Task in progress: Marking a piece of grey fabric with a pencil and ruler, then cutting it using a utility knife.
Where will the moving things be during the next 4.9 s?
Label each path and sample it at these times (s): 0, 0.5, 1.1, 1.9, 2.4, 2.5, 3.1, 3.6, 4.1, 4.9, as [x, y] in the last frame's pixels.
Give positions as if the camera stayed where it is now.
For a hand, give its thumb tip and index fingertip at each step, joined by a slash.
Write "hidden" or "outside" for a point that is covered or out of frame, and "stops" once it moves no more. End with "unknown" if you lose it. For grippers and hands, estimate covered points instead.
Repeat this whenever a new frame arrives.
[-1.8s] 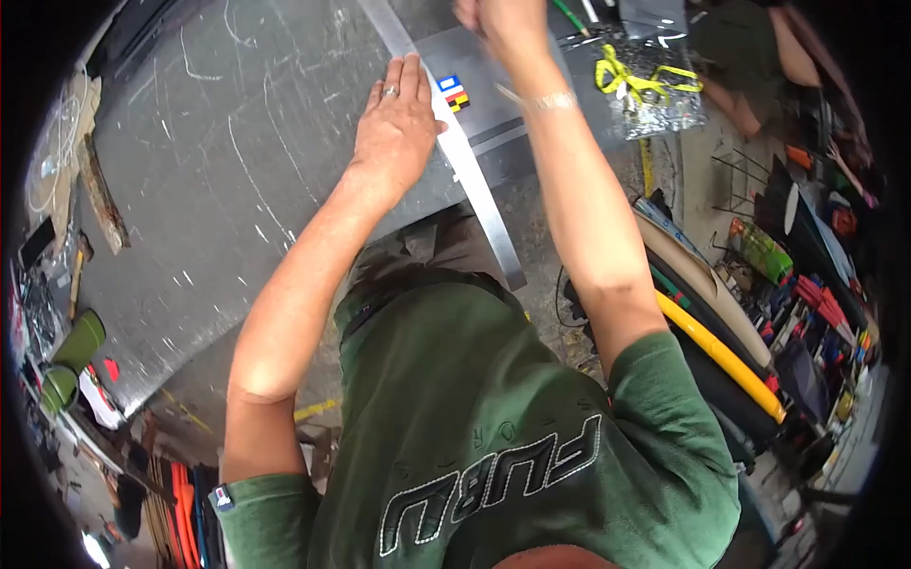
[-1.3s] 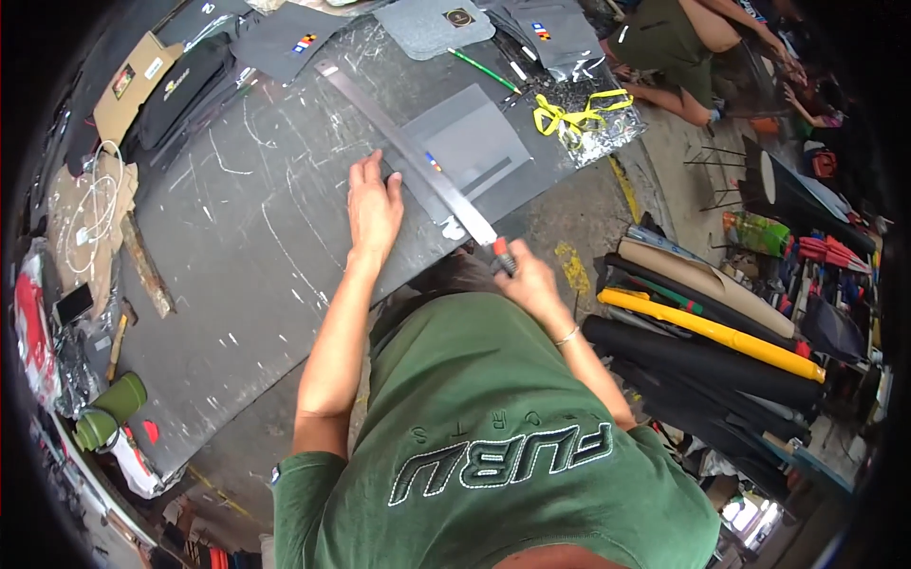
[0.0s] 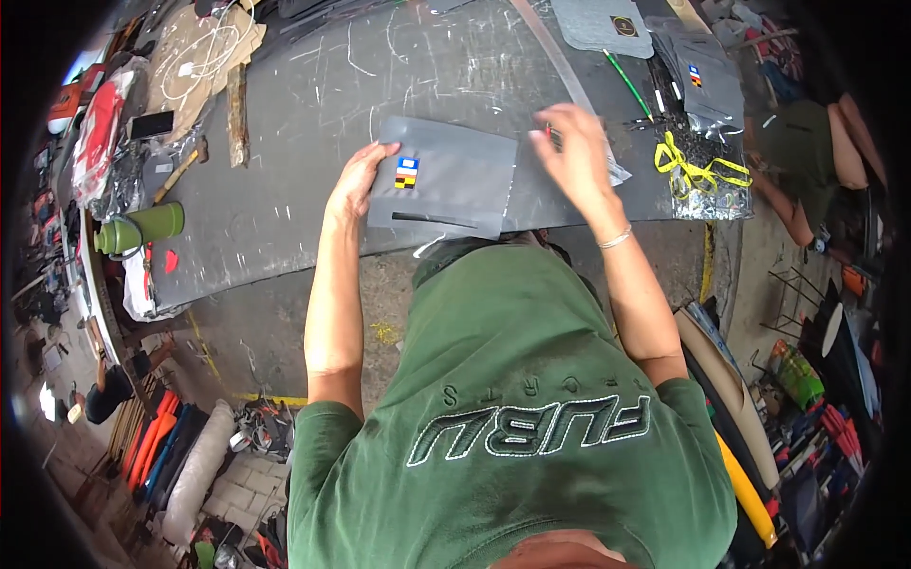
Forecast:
red and silver utility knife: [555, 138] [578, 150] stops
grey fabric panel with flag logo and slots: [443, 176] [457, 181] [442, 189] [444, 166] [454, 154] [454, 154] [454, 154] [481, 116] [447, 150] [446, 151]
narrow grey fabric strip: hidden [474, 144] [665, 151] [634, 107] stops
left hand: [404, 144]/[395, 141] [439, 140]/[448, 137] [418, 154]/[416, 139] [403, 129]/[403, 104] [367, 161]/[359, 148] [372, 170]/[363, 158] [381, 170]/[365, 154] [436, 79]/[428, 71] [379, 150]/[380, 145] [390, 151]/[388, 154]
right hand: [541, 135]/[547, 115] [473, 149]/[476, 144] [664, 163]/[655, 160] [525, 148]/[523, 101] [546, 175]/[545, 165] [546, 177]/[544, 168] [533, 187]/[533, 168] [567, 74]/[570, 34] [527, 184]/[536, 171] [491, 197]/[520, 167]

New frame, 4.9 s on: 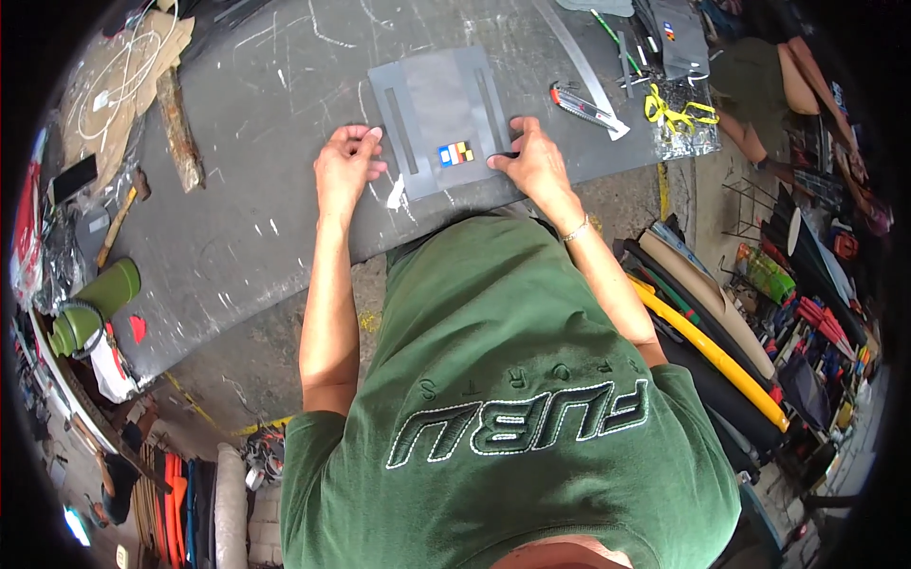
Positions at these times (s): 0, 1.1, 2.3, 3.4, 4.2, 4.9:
long metal ruler: [575, 54] [561, 15] outside stops
grey fabric panel with flag logo and slots: [443, 121] [568, 99] [651, 35] [668, 34] [650, 23] [671, 29]
stack of grey panels in plastic: [678, 40] [678, 40] [678, 40] [670, 41] [654, 27] [672, 31]
left hand: [383, 130]/[375, 134] [601, 95]/[598, 70] outside [661, 55]/[633, 22] [648, 35]/[608, 8] [655, 21]/outside
right hand: [498, 163]/[521, 129] [595, 114]/[591, 106] [685, 70]/[695, 70] [693, 45]/[693, 38] [682, 22]/[682, 17] [710, 39]/[709, 34]

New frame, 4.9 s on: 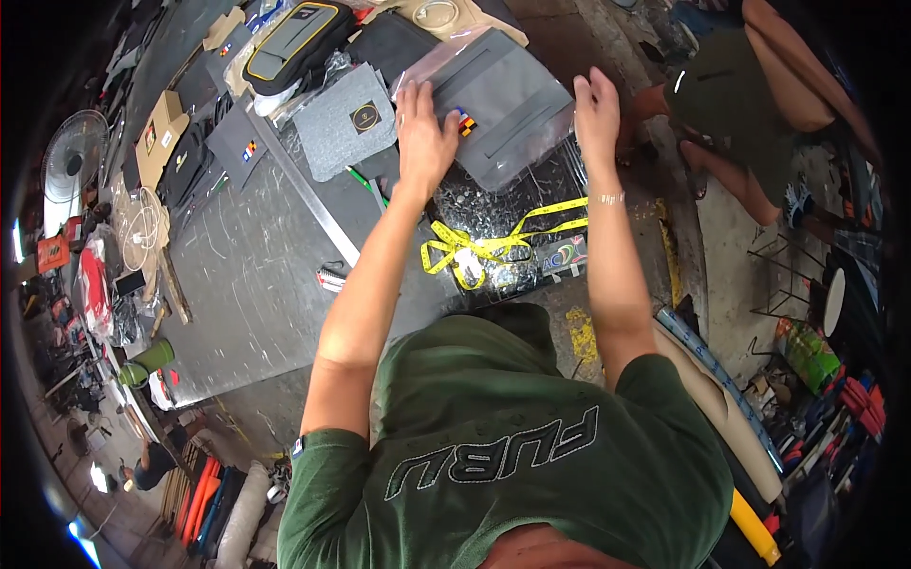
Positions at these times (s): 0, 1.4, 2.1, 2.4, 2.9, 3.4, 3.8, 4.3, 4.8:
red and silver utility knife: [333, 280] [333, 280] [333, 280] [333, 280] [328, 290] [352, 275] [365, 263] stops
black pouch with yellow logo: [185, 164] [185, 164] [185, 164] [185, 164] [185, 164] [185, 164] [185, 164] [177, 163] [119, 161]
left hand: [462, 113]/[418, 81] [464, 142]/[427, 138] [487, 183]/[471, 162] [364, 238]/[370, 225] [275, 226]/[284, 215] [234, 198]/[238, 186] [212, 154]/[232, 150] [187, 149]/[199, 154] [132, 137]/[152, 132]
right hand: [578, 81]/[590, 70] [575, 133]/[589, 114] [580, 86]/[587, 73] [563, 158]/[565, 145] [366, 292]/[361, 269] [390, 282]/[389, 257] [398, 276]/[405, 253] stops

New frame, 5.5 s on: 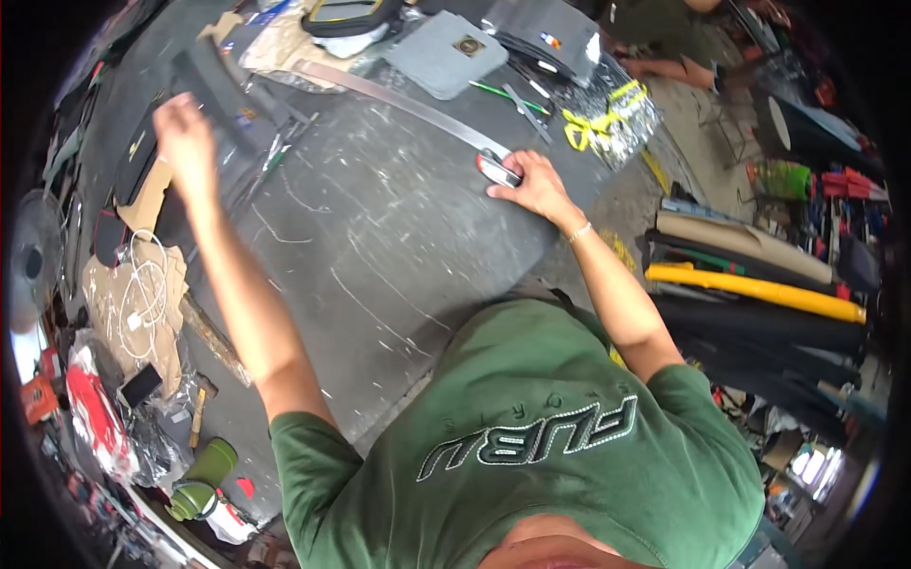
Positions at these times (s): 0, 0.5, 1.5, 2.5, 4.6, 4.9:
red and silver utility knife: [498, 171] [525, 202] stops
grey fabric panel with flag logo: [225, 102] [392, 254] [424, 263] [428, 273] stops
green pencil: [510, 97] [510, 97] [527, 144] [522, 250] [523, 264] [527, 256]
left hand: [189, 103]/[187, 106] [326, 257]/[321, 256] [424, 304]/[386, 278] [466, 299]/[447, 269] unknown
right hand: [498, 193]/[512, 168] [531, 107]/[525, 101] [531, 158]/[529, 158] [493, 252]/[481, 231] [490, 270]/[493, 263] [491, 265]/[494, 259]

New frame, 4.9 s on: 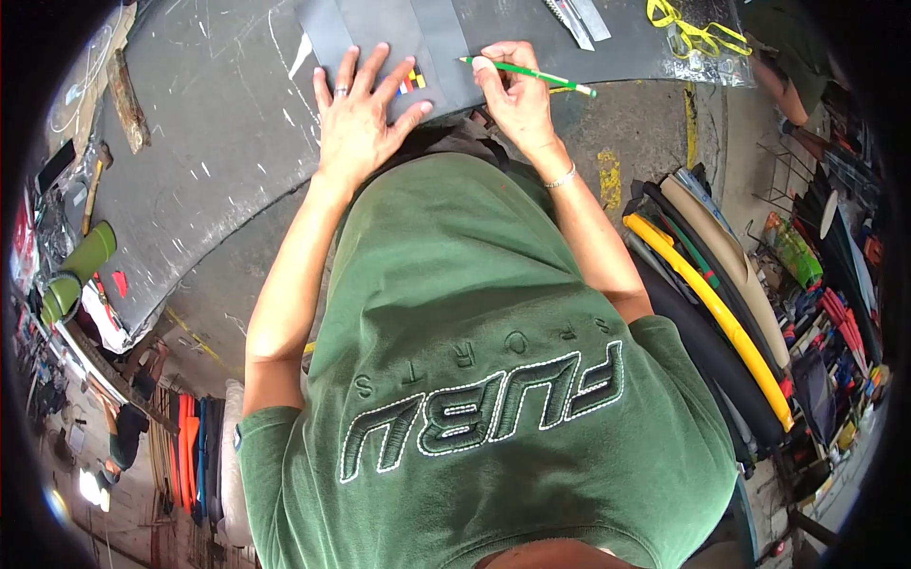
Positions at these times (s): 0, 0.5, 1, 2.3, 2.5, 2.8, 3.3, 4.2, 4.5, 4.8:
grey fabric panel with flag logo: [387, 54] [399, 64] [404, 72] [404, 72] [404, 72] [404, 72] [400, 69] [386, 13] stops
green pencil: [528, 74] [503, 89] [504, 17] [498, 8] [496, 9] [495, 11] outside [477, 70] [535, 76] [512, 65]
left hand: [430, 104]/[416, 59] [411, 19]/outside [416, 21]/outside [416, 19]/outside [415, 20]/outside [416, 20]/outside [418, 13]/outside [363, 65]/[343, 26] [394, 66]/[349, 27] [386, 61]/[324, 22]
right hand: [475, 69]/[483, 66] [470, 75]/[477, 66] [466, 10]/[471, 6] [460, 5]/[467, 7] [458, 5]/[467, 6] [455, 6]/[466, 9] outside [458, 58]/[456, 37] [518, 45]/[516, 20] [470, 55]/[464, 35]

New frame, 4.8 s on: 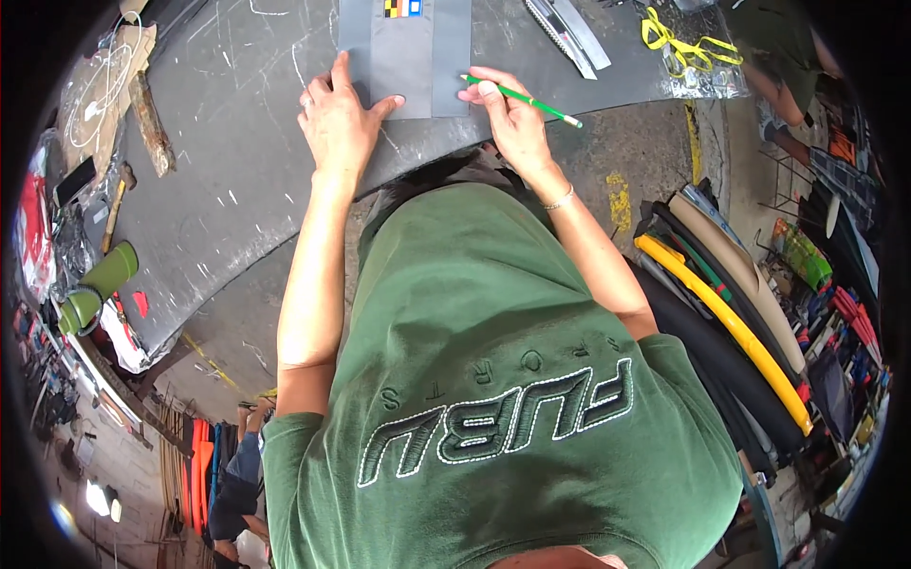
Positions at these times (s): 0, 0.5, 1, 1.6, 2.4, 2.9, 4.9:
grey fabric panel with flag logo: [404, 46] [397, 53] [411, 55] [429, 56] [426, 64] [426, 64] [415, 77]
green pencil: [521, 98] [514, 115] [520, 100] [492, 78] [483, 92] [476, 94] [453, 103]
left hand: [403, 97]/[343, 59] [391, 80]/[320, 36] [418, 108]/[413, 114] [397, 82]/[364, 52] [399, 98]/[388, 59] [400, 97]/[390, 58] [362, 120]/[321, 106]
right hand: [483, 90]/[476, 71] [483, 99]/[479, 87] [487, 85]/[474, 78] [449, 83]/[454, 76] [443, 100]/[445, 92] [438, 99]/[443, 90] [415, 107]/[416, 96]

